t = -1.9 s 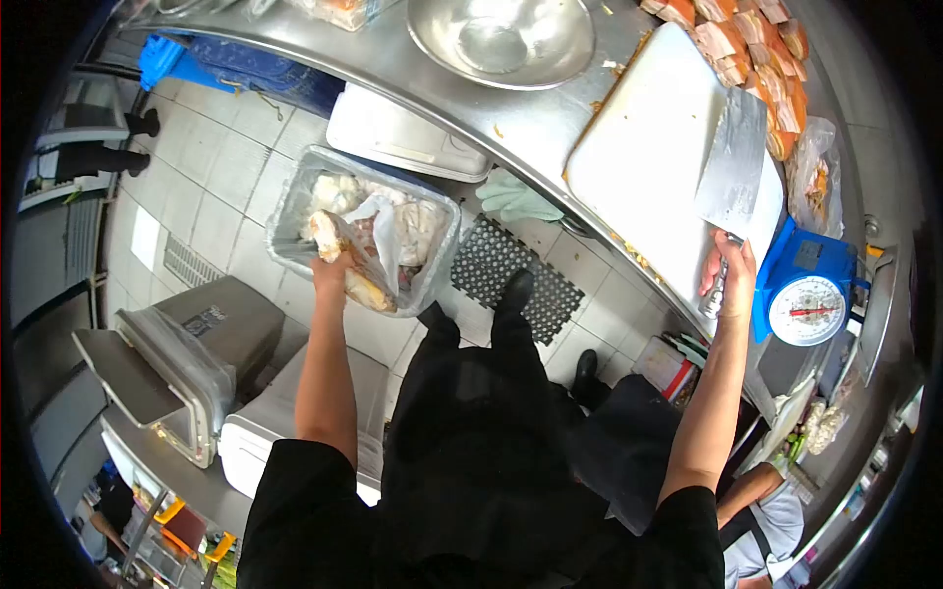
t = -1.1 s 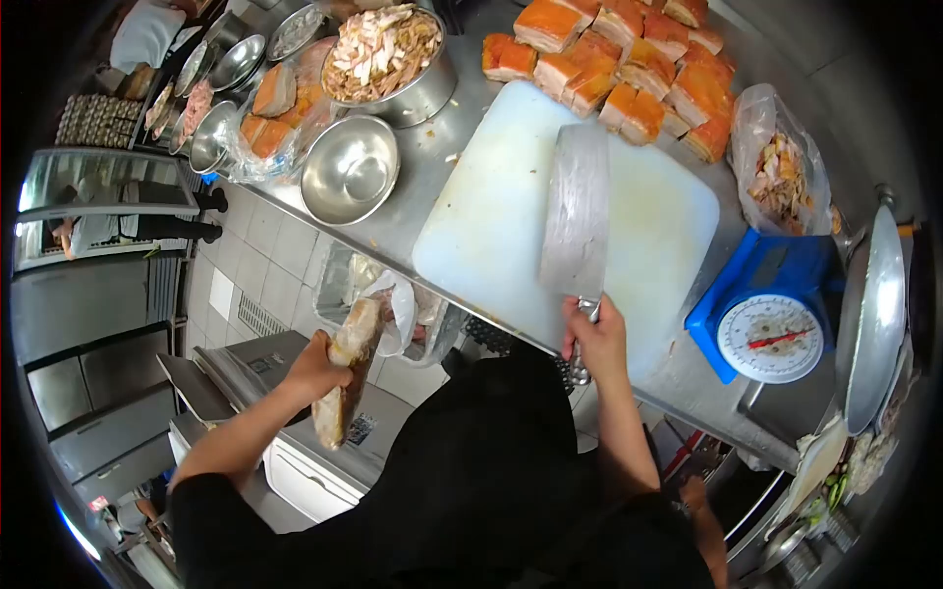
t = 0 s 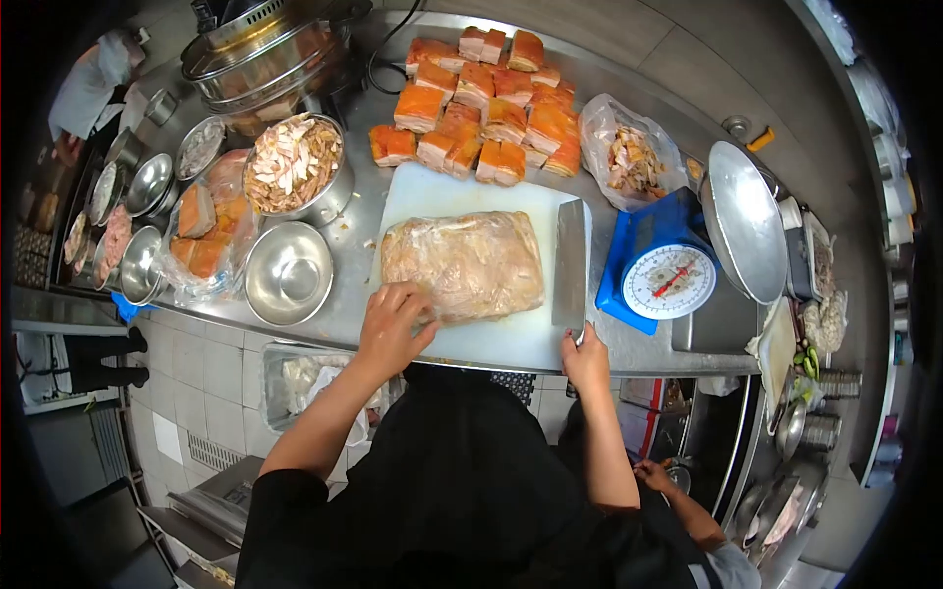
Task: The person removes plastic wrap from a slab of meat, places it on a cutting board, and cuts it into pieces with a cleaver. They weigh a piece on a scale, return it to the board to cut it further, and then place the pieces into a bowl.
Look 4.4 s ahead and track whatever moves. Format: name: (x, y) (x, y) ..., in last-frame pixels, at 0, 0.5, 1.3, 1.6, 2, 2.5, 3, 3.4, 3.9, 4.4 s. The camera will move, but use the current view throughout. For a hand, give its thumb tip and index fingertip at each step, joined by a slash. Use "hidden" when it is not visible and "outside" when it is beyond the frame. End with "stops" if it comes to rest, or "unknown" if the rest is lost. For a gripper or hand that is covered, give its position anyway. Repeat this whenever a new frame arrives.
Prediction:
steel cleaver: (570, 272) (565, 270) (564, 270) (564, 270) (560, 269) (560, 271) (559, 273) (582, 360) (564, 362) (573, 360)
slab of pork belly: (461, 267) (465, 267) (463, 269) (468, 268) (463, 270) (467, 269) (469, 269) (461, 268) (465, 271) (559, 269)
clear plastic wrap: (461, 267) (465, 267) (460, 266) (468, 268) (463, 270) (468, 270) (471, 270) (459, 265) (466, 271) (564, 270)
left hand: (431, 325)/(426, 309) (425, 265)/(411, 240) (398, 220)/(402, 215) (435, 269)/(427, 247) (498, 317)/(500, 285) (442, 329)/(448, 292) (427, 269)/(398, 231) (396, 215)/(397, 222) (420, 249)/(406, 232) (563, 343)/(581, 309)
right hand: (566, 334)/(570, 331) (564, 330)/(568, 326) (566, 332)/(571, 328) (565, 333)/(570, 329) (564, 331)/(571, 324) (565, 330)/(570, 321) (568, 332)/(570, 326) (595, 422)/(596, 423) (575, 424)/(576, 424) (574, 375)/(576, 373)

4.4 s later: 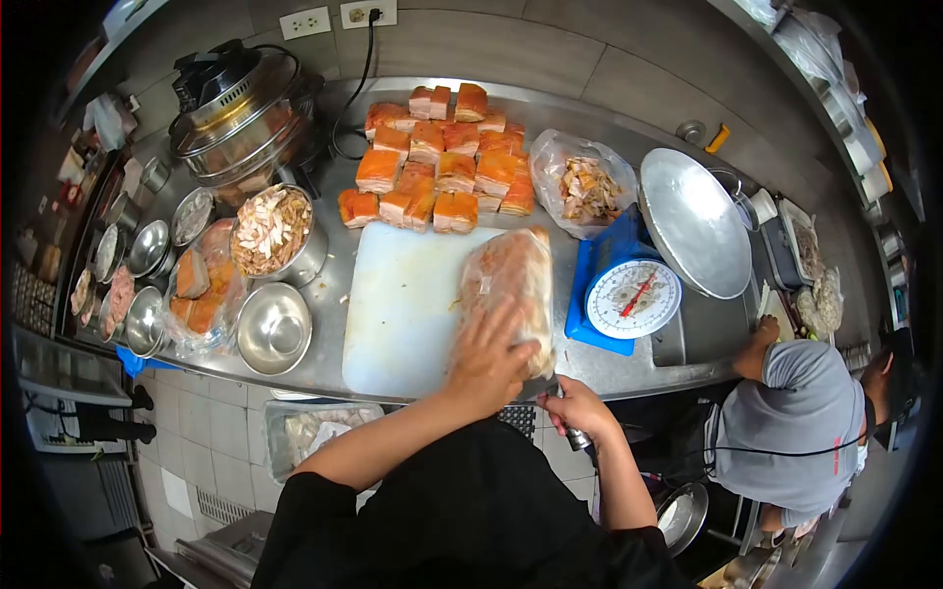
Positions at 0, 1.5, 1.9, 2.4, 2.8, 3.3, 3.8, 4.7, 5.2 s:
steel cleaver: (539, 387) (582, 373) (585, 360) (584, 355) (577, 355) (554, 357) (536, 339) (544, 337) (545, 343)
slab of pork belly: (507, 302) (488, 301) (489, 300) (485, 307) (485, 307) (485, 307) (462, 305) (468, 302) (475, 290)
clear plastic wrap: (507, 302) (494, 298) (493, 293) (429, 252) (431, 268) (431, 287) (404, 250) (393, 304) (366, 277)
left hand: (517, 370)/(525, 335) (508, 335)/(502, 329) (512, 319)/(508, 311) (398, 230)/(397, 239) (408, 270)/(397, 270) (424, 302)/(418, 306) (378, 251)/(376, 257) (388, 311)/(389, 307) (339, 279)/(347, 274)
right hand: (541, 402)/(544, 400) (595, 434)/(598, 433) (593, 427)/(595, 423) (588, 423)/(591, 418) (583, 421)/(585, 417) (555, 416)/(558, 415) (544, 392)/(544, 385) (557, 395)/(554, 389) (555, 400)/(555, 396)

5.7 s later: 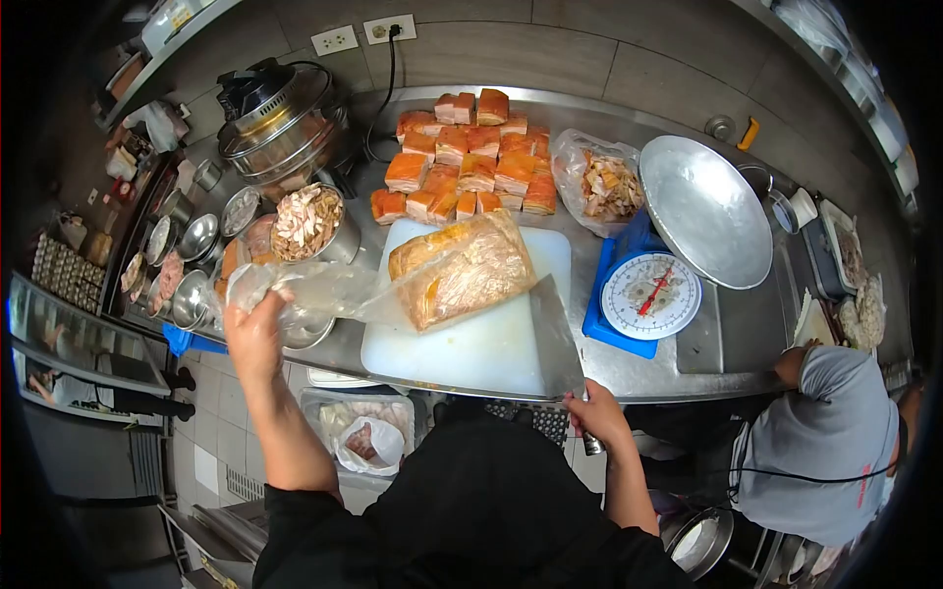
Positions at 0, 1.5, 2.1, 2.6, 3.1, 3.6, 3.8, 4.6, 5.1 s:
steel cleaver: (556, 345) (579, 357) (563, 340) (551, 359) (549, 373) (549, 356) (553, 351) (552, 347) (548, 362)
clear plastic wrap: (309, 292) (540, 195) (419, 324) (352, 436) outside hidden hidden hidden hidden
left hand: (278, 294)/(272, 269) (537, 138)/(538, 148) (392, 291)/(379, 271) (333, 447)/(326, 440) outside outside outside outside (378, 430)/(377, 417)
right hand: (566, 402)/(568, 398) (581, 423)/(583, 420) (583, 403)/(584, 397) (547, 406)/(553, 404) (541, 406)/(547, 402) (547, 393)/(549, 382) (553, 388)/(557, 382) (558, 386)/(562, 380) (544, 407)/(549, 406)

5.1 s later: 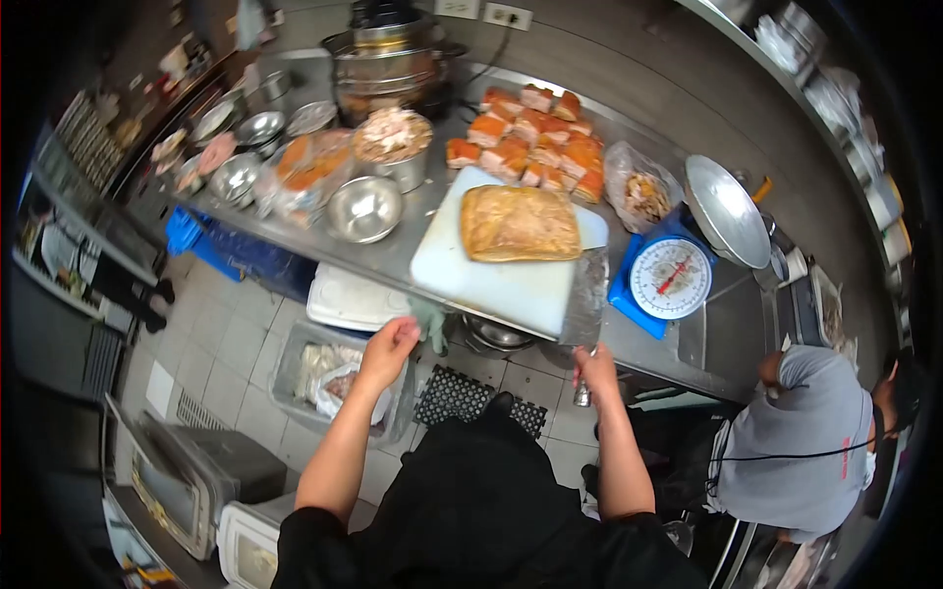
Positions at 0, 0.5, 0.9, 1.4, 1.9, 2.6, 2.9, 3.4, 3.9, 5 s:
steel cleaver: (585, 306) (605, 293) (596, 286) (581, 273) (601, 283) (599, 282) (596, 280) (594, 279) (594, 276) (567, 238)
slab of pork belly: (520, 224) (517, 230) (526, 232) (529, 195) (542, 211) (528, 227) (527, 225) (509, 238) (495, 237) (494, 241)
left hand: (416, 333)/(414, 323) (476, 185)/(453, 191) (494, 211)/(486, 207) (486, 199)/(493, 160) (488, 207)/(512, 174) (501, 263)/(532, 227) (510, 259)/(524, 224) (502, 206)/(486, 199) (542, 213)/(539, 209) (544, 217)/(544, 214)
right hand: (574, 348)/(577, 349) (600, 336)/(600, 339) (591, 334)/(593, 332) (580, 318)/(581, 321) (598, 329)/(598, 330) (600, 329)/(600, 328) (598, 327)/(600, 326) (598, 330)/(606, 327) (596, 330)/(606, 325) (575, 285)/(586, 284)

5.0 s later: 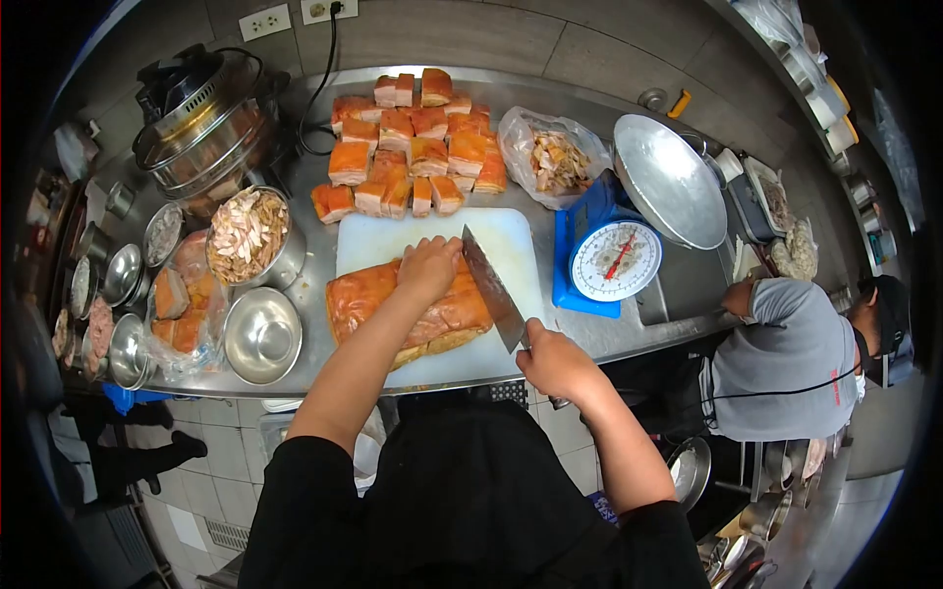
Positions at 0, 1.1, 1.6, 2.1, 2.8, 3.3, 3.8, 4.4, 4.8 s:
steel cleaver: (495, 294) (481, 267) (470, 262) (488, 287) (476, 281) (537, 290) (554, 302) (531, 303) (492, 244)
thin strip of pork: hidden hidden hidden hidden hidden (484, 283) (506, 258) (515, 225) (515, 225)
left hand: (455, 256)/(453, 249) (454, 255)/(450, 244) (454, 254)/(448, 243) (454, 253)/(449, 244) (456, 252)/(448, 243) (455, 252)/(448, 241) (503, 260)/(496, 257) (368, 246)/(366, 239) (376, 284)/(370, 276)
right hand: (524, 354)/(535, 342) (503, 303)/(507, 295) (497, 299)/(496, 294) (510, 330)/(517, 319) (500, 343)/(505, 330) (547, 350)/(551, 337) (557, 354)/(558, 347) (565, 356)/(559, 345) (512, 289)/(511, 280)

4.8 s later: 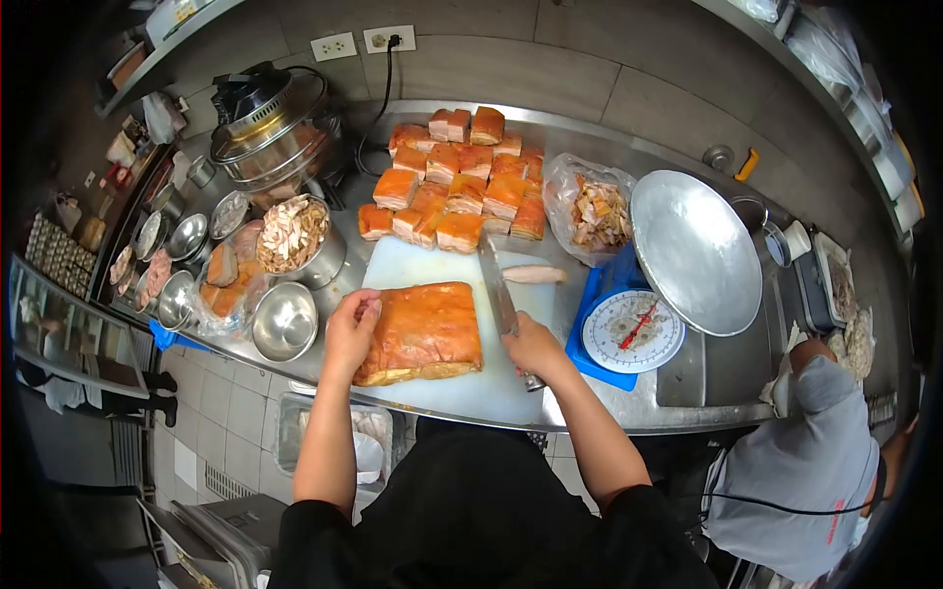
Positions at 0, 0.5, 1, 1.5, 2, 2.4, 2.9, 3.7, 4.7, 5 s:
steel cleaver: (498, 290) (495, 309) (489, 335) (493, 400) (532, 382) (550, 381) (517, 341) (447, 340) stops
slab of pork belly: (414, 333) (409, 333) (401, 335) (397, 330) (390, 334) (391, 334) (462, 331) (471, 327) stops
left hand: (377, 304)/(375, 296) (347, 373)/(351, 375) (346, 345)/(349, 344) (392, 285)/(392, 273) (343, 325)/(339, 310) (341, 322)/(338, 304) (395, 298)/(400, 286) (419, 310)/(427, 299) stops
right hand: (506, 338)/(512, 329) (531, 356)/(536, 343) (563, 376)/(554, 360) (544, 456)/(541, 435) (543, 444)/(547, 438) (556, 445)/(560, 439) (529, 416)/(536, 409) (462, 408)/(480, 397) stops

